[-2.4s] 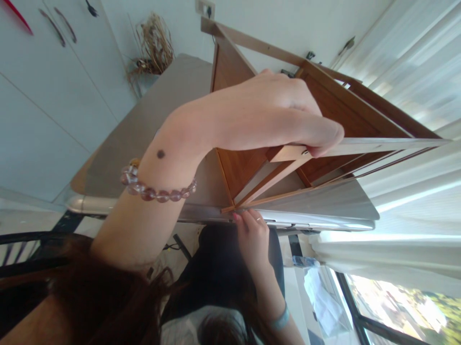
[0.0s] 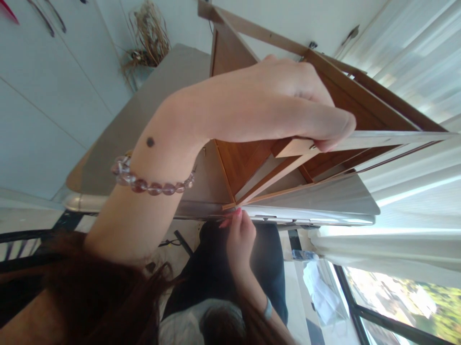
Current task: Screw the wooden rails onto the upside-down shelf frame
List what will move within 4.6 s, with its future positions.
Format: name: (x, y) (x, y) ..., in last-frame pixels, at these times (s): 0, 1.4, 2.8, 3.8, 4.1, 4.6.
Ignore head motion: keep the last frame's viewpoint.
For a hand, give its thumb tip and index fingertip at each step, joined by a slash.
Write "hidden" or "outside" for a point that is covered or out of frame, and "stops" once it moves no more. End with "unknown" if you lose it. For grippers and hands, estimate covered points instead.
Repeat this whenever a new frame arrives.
left hand: (345, 121)/(284, 142) (336, 132)/(282, 128) (337, 129)/(283, 121) (340, 133)/(284, 121) (338, 137)/(282, 120) (343, 125)/(279, 124)
right hand: (238, 210)/(226, 222) (234, 211)/(235, 221) (232, 211)/(239, 222) (239, 205)/(232, 216) (237, 208)/(238, 213) (237, 209)/(237, 211)

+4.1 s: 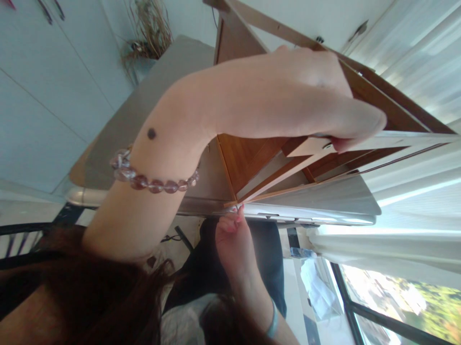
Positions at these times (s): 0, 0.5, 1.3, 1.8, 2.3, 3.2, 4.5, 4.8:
left hand: (359, 136)/(298, 116) (367, 123)/(295, 121) (365, 128)/(299, 114) (364, 129)/(302, 112) (363, 121)/(303, 119) (360, 121)/(297, 121) (298, 100)/(284, 100) outside/(257, 20)
right hand: (240, 206)/(241, 211) (240, 208)/(240, 210) (237, 213)/(228, 216) (236, 211)/(238, 219) (244, 205)/(229, 211) (249, 210)/(233, 223) (247, 210)/(233, 223) (241, 222)/(229, 234)

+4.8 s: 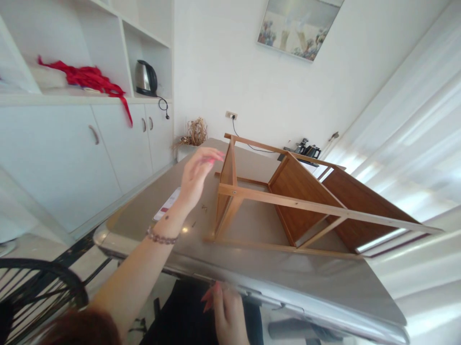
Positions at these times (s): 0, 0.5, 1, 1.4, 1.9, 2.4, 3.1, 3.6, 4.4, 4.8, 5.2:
left hand: (212, 160)/(221, 164) (203, 263)/(204, 250) (205, 259)/(206, 245) (206, 257)/(208, 246) (211, 251)/(210, 246) (212, 250)/(212, 245) (211, 253)/(210, 252) (194, 233)/(195, 240) (195, 227)/(189, 222) (195, 224)/(190, 223) (193, 224)/(189, 225)
right hand: (217, 288)/(203, 303) (238, 311)/(224, 312) (226, 254)/(217, 249) (225, 252)/(216, 254) (226, 253)/(217, 259) (224, 251)/(218, 261) (223, 260)/(210, 259) (211, 258)/(200, 244) (249, 285)/(238, 274) (271, 296)/(260, 282) (271, 303)/(258, 288)

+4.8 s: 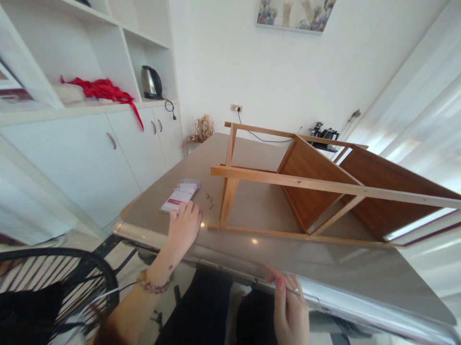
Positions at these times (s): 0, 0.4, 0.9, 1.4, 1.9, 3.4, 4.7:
right hand: (278, 282)/(266, 267) (278, 289)/(265, 273) (333, 291)/(319, 272) (374, 251)/(352, 239) (345, 222)/(325, 214) (360, 153)/(356, 168) (312, 165)/(321, 162)

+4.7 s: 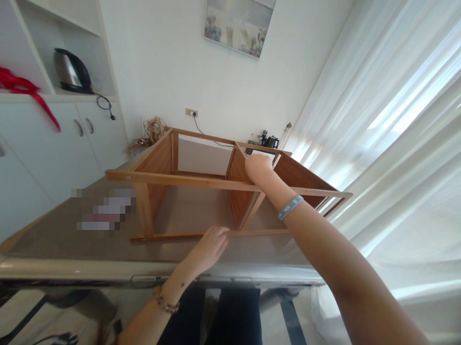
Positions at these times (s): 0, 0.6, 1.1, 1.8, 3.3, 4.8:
left hand: (228, 240)/(231, 240) (230, 236)/(231, 241) (248, 244)/(248, 248) (241, 237)/(243, 242) (262, 234)/(267, 250) (278, 213)/(268, 236)
right hand: (242, 167)/(249, 164) (305, 172)/(289, 159) (273, 255)/(271, 237) (258, 247)/(256, 232) (260, 239)/(258, 236) (274, 231)/(274, 232)

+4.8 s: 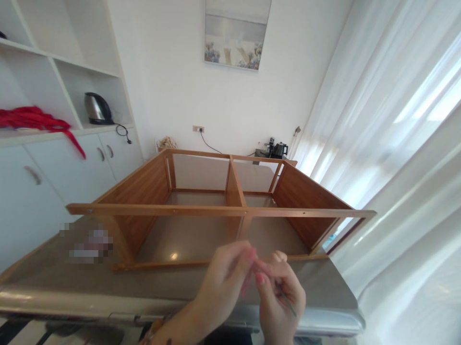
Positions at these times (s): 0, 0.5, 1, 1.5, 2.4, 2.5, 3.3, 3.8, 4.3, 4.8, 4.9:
small metal hex key: (274, 287) (278, 290) (275, 289) (251, 243) (250, 234) (252, 232) (254, 229) (264, 222) (261, 225) (256, 231) (255, 232)
left hand: (256, 249)/(248, 279) (260, 243)/(251, 266) (251, 245)/(255, 251) (247, 200)/(256, 198) (252, 202)/(251, 201) (251, 202)/(251, 201) (252, 203)/(254, 204) (254, 199)/(256, 205) (249, 204)/(253, 204) (248, 205)/(252, 206) (247, 203)/(253, 200)
right hand: (256, 273)/(256, 274) (265, 259)/(266, 257) (258, 254)/(256, 260) (250, 223)/(251, 230) (247, 217)/(248, 224) (247, 215)/(248, 223) (247, 214)/(246, 217) (252, 210)/(264, 209) (246, 213)/(251, 217) (249, 214)/(251, 218) (250, 214)/(251, 218)

